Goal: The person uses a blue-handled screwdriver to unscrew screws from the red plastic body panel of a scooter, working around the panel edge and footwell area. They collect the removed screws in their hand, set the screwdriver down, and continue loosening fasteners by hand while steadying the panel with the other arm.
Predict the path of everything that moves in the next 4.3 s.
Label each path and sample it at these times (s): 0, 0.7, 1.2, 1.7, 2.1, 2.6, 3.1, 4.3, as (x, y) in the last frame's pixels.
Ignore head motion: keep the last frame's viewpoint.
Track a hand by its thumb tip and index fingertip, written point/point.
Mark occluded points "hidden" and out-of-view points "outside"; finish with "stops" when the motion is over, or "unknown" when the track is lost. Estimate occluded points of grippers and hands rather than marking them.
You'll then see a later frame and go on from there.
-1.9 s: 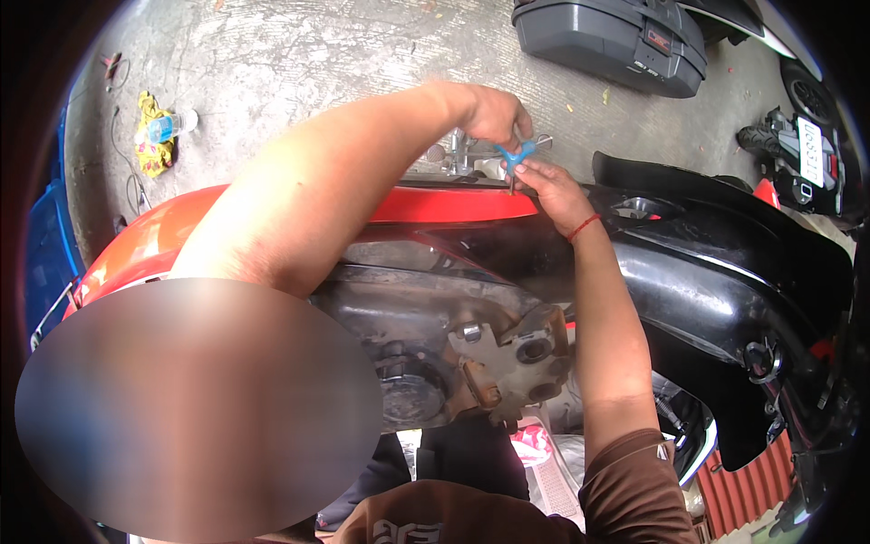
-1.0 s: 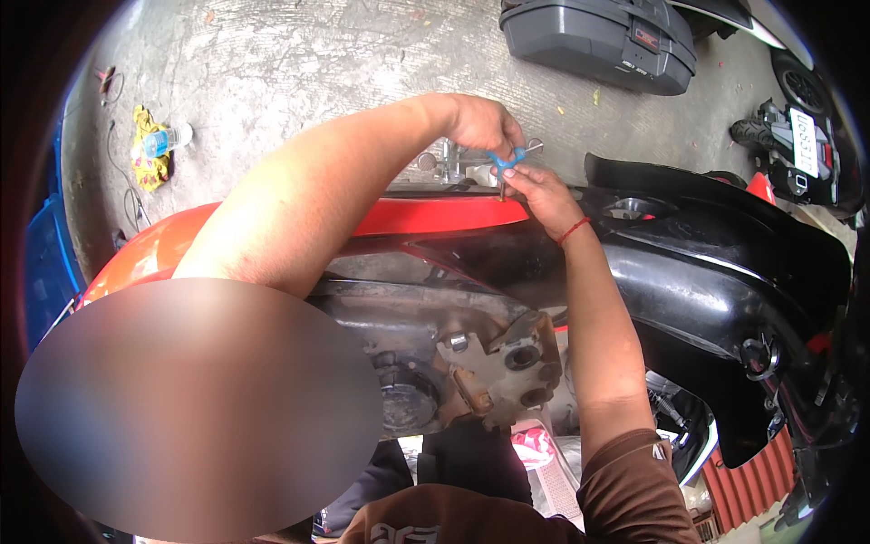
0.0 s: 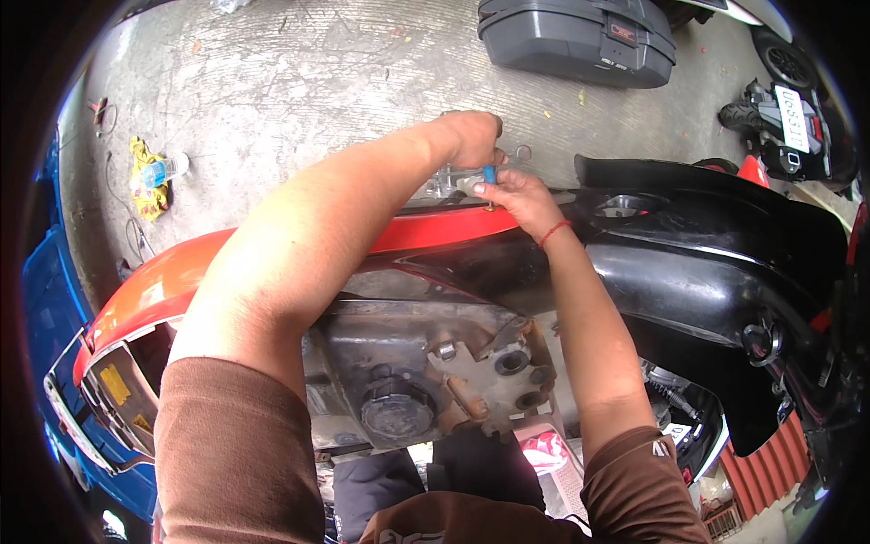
blue Y-shaped hex wrench: (489, 171) (468, 78) (287, 268) (326, 261) (302, 272) (129, 287) (128, 379) (211, 461)
left hand: (499, 163)/(488, 145) (471, 72)/(451, 90) (285, 287)/(306, 207) (332, 284)/(332, 226) (303, 289)/(296, 243) (156, 311)/(144, 304) (141, 369)/(121, 362) (211, 436)/(195, 432)
right hand: (480, 185)/(478, 190) (483, 204)/(496, 207) (493, 195)/(505, 199) (502, 185)/(503, 191) (501, 184)/(505, 190) (517, 169)/(517, 176) (523, 180)/(517, 182) (515, 178)/(508, 167)

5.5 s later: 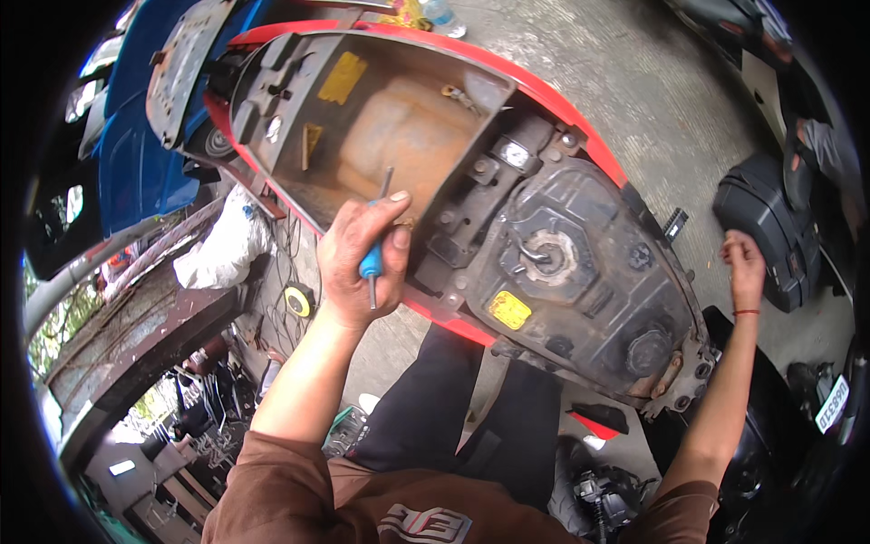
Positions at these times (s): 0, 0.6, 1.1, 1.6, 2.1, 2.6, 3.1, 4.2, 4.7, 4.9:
blue Y-shaped hex wrench: (372, 252) (293, 298) hidden hidden hidden (369, 135) (412, 176) stops
blue-handled screwdriver: hidden (474, 300) (474, 300) (464, 302) (287, 387) (216, 292) (509, 107) (671, 134) stops
left hand: (401, 228)/(402, 200) (299, 302)/(292, 292) (472, 324)/(468, 319) (469, 319)/(464, 317) (285, 423)/(318, 416) (237, 330)/(271, 290) (460, 105)/outside (708, 88)/(708, 79) (706, 91)/(708, 87) (717, 103)/(723, 94)
right hand: (728, 238)/(724, 234) (377, 192)/(387, 174) unknown

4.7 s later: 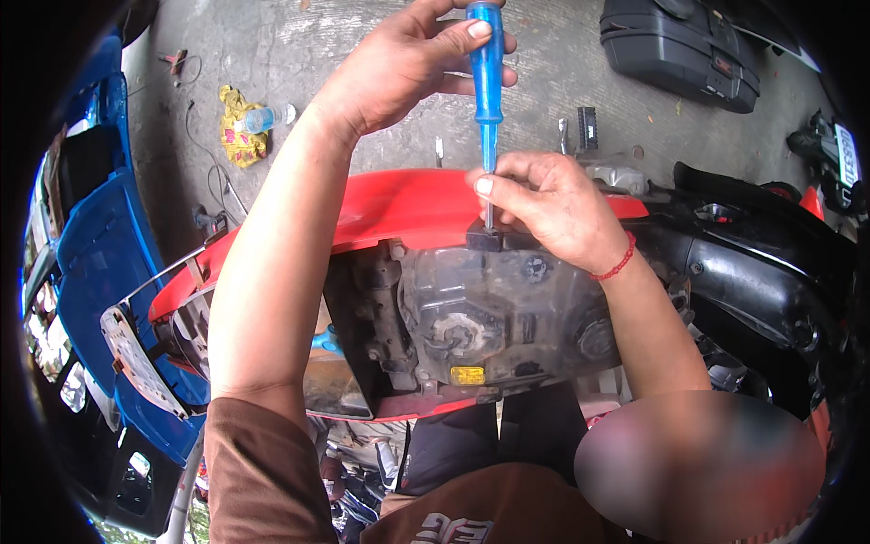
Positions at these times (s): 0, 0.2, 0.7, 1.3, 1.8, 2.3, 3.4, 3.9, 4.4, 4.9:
blue-handled screwdriver: (488, 106) (495, 105) (496, 95) (497, 93) (495, 95) (499, 97) (479, 91) stops
small metal panel screw: (489, 230) (489, 230) (491, 225) (491, 225) (491, 226) (493, 221) (490, 216) (492, 212) stops
left hand: (478, 26)/(485, 6) (498, 29)/(503, 1) (506, 19)/(486, 7) (486, 10)/(488, 5) (496, 9)/(483, 7) (492, 8)/(480, 7) outside outside (486, 8)/(473, 5) (494, 5)/outside
right hand: (475, 178)/(476, 184) (482, 76)/(459, 90) (471, 57)/(480, 82) (459, 54)/(466, 77) (455, 56)/(434, 71) (469, 44)/(469, 72) (457, 73)/(456, 94) (467, 84)/(457, 91) (456, 90)/(469, 86) (462, 81)/(462, 89)

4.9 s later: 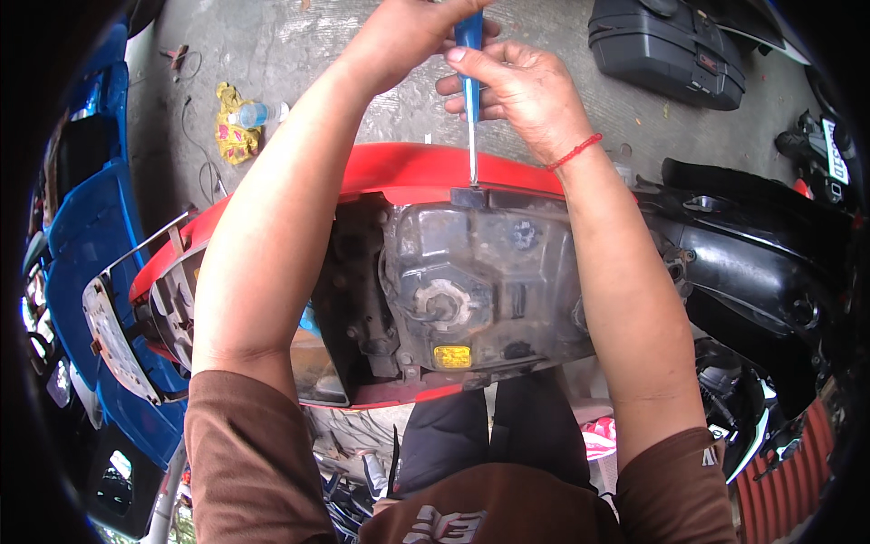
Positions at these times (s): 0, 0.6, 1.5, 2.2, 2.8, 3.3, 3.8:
blue-handled screwdriver: (470, 68) (469, 67) (468, 71) (284, 58) (282, 453) (291, 471) (382, 428)
small metal panel screw: (474, 184) (475, 183) hidden hidden hidden (300, 338) (300, 338)
left hand: outside outside outside/(492, 12) outside (223, 442)/(234, 402) (233, 479)/(229, 438) (398, 471)/(352, 454)
right hand: (450, 51)/(450, 66) (450, 54)/(455, 70) (466, 174)/(472, 182) (471, 168)/(484, 172) (470, 134)/(488, 133) (279, 323)/(265, 300) (441, 384)/(418, 362)

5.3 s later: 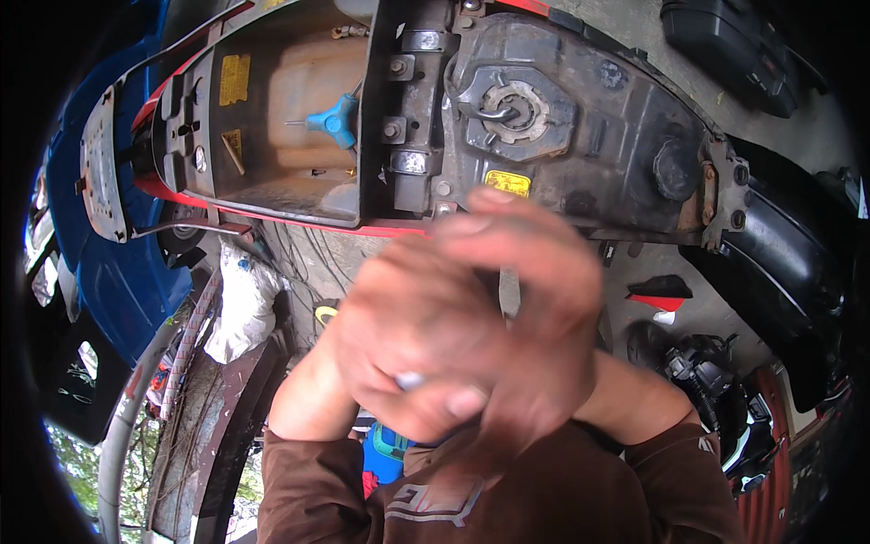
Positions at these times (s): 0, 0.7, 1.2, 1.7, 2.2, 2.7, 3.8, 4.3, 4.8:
blue-handled screwdriver: (412, 374) (390, 320) (379, 299) (404, 277) (380, 283) (383, 294) (365, 272) (395, 266) (387, 261)
left hand: (470, 446)/(439, 386) (325, 442)/(382, 339) (354, 363)/(367, 297) (363, 340)/(359, 293) (363, 346)/(372, 281) (367, 330)/(351, 282) (351, 301)/(295, 281) (370, 305)/(321, 288) (366, 299)/(305, 286)
right hand: (430, 388)/(445, 310) (440, 345)/(424, 242) (391, 315)/(381, 254) (366, 296)/(373, 248) (363, 287)/(369, 259) (348, 290)/(365, 260) (359, 284)/(368, 241) (378, 277)/(371, 227) (376, 272)/(381, 229)

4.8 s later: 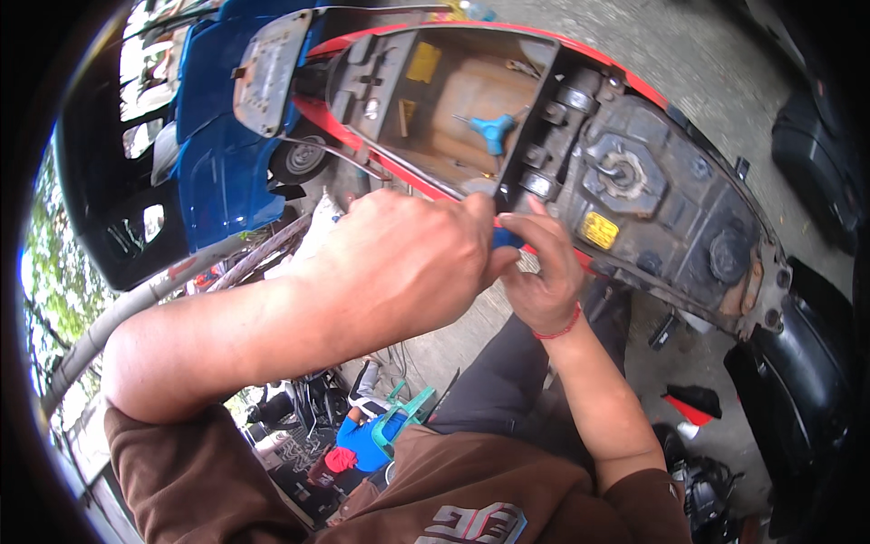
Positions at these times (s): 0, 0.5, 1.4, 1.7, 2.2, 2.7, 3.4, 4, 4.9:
blue-handled screwdriver: (502, 238) (496, 244) (484, 255) (492, 274) (503, 269) (513, 271) (512, 259) (376, 249) (406, 278)
left hand: (480, 253)/(441, 225) (469, 282)/(459, 242) (492, 287)/(486, 226) (495, 299)/(486, 255) (532, 302)/(521, 238) (544, 305)/(518, 237) (546, 313)/(518, 216) (355, 253)/(331, 247) (388, 266)/(369, 263)
right hand: (485, 248)/(505, 216) (486, 266)/(503, 229) (475, 267)/(497, 227) (487, 284)/(503, 239) (570, 233)/(567, 218) (565, 236)/(566, 227) (579, 240)/(572, 229) (564, 239)/(567, 232) (563, 228)/(578, 222)

